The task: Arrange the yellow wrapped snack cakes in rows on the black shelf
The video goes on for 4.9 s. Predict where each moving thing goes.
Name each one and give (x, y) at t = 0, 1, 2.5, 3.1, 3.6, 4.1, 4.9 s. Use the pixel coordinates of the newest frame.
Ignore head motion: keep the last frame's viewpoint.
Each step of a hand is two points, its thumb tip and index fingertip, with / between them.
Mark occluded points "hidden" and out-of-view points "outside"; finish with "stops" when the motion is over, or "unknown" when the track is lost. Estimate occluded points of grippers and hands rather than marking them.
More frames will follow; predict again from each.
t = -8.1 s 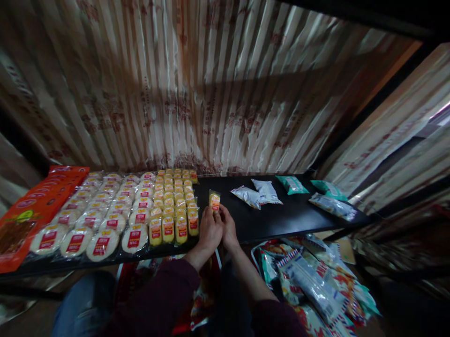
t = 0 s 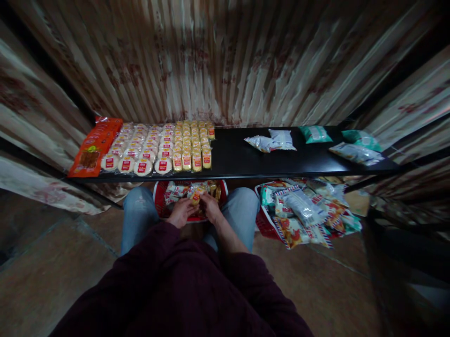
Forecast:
yellow wrapped snack cake: (196, 198) (194, 196) (193, 201) (195, 199) (201, 199) (208, 192) (222, 174)
left hand: (194, 200)/(192, 198) (196, 201)/(193, 198) (188, 203)/(191, 198) (194, 205)/(194, 198) (197, 206)/(198, 199) (200, 203)/(202, 195) (214, 185)/(218, 178)
right hand: (199, 195)/(198, 196) (197, 198)/(199, 197) (200, 196)/(197, 195) (194, 203)/(195, 202) (201, 205)/(199, 202) (208, 199)/(209, 192) (224, 181)/(226, 176)

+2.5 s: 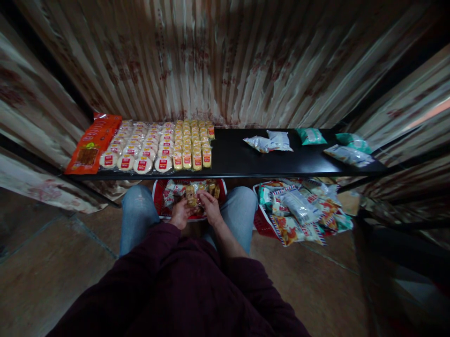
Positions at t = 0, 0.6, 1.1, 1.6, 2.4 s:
yellow wrapped snack cake: (193, 199) (195, 197) (201, 198) (208, 191) (222, 173)
left hand: (188, 201)/(191, 197) (194, 204)/(193, 196) (197, 205)/(198, 198) (200, 201)/(202, 194) (214, 184)/(218, 177)
right hand: (200, 195)/(197, 194) (194, 201)/(195, 201) (201, 204)/(198, 200) (208, 198)/(209, 191) (225, 179)/(225, 175)

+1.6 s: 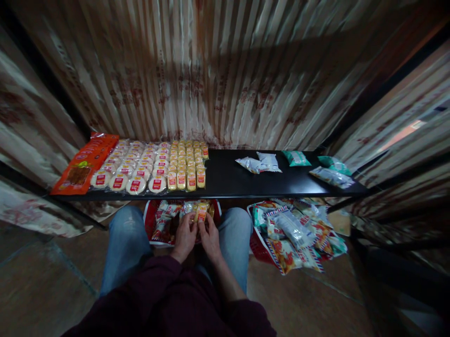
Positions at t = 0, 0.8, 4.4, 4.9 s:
yellow wrapped snack cake: (202, 213) (215, 193) hidden hidden
left hand: (193, 224)/(196, 216) (207, 205)/(211, 198) unknown
right hand: (201, 220)/(202, 212) (218, 201)/(219, 196) unknown

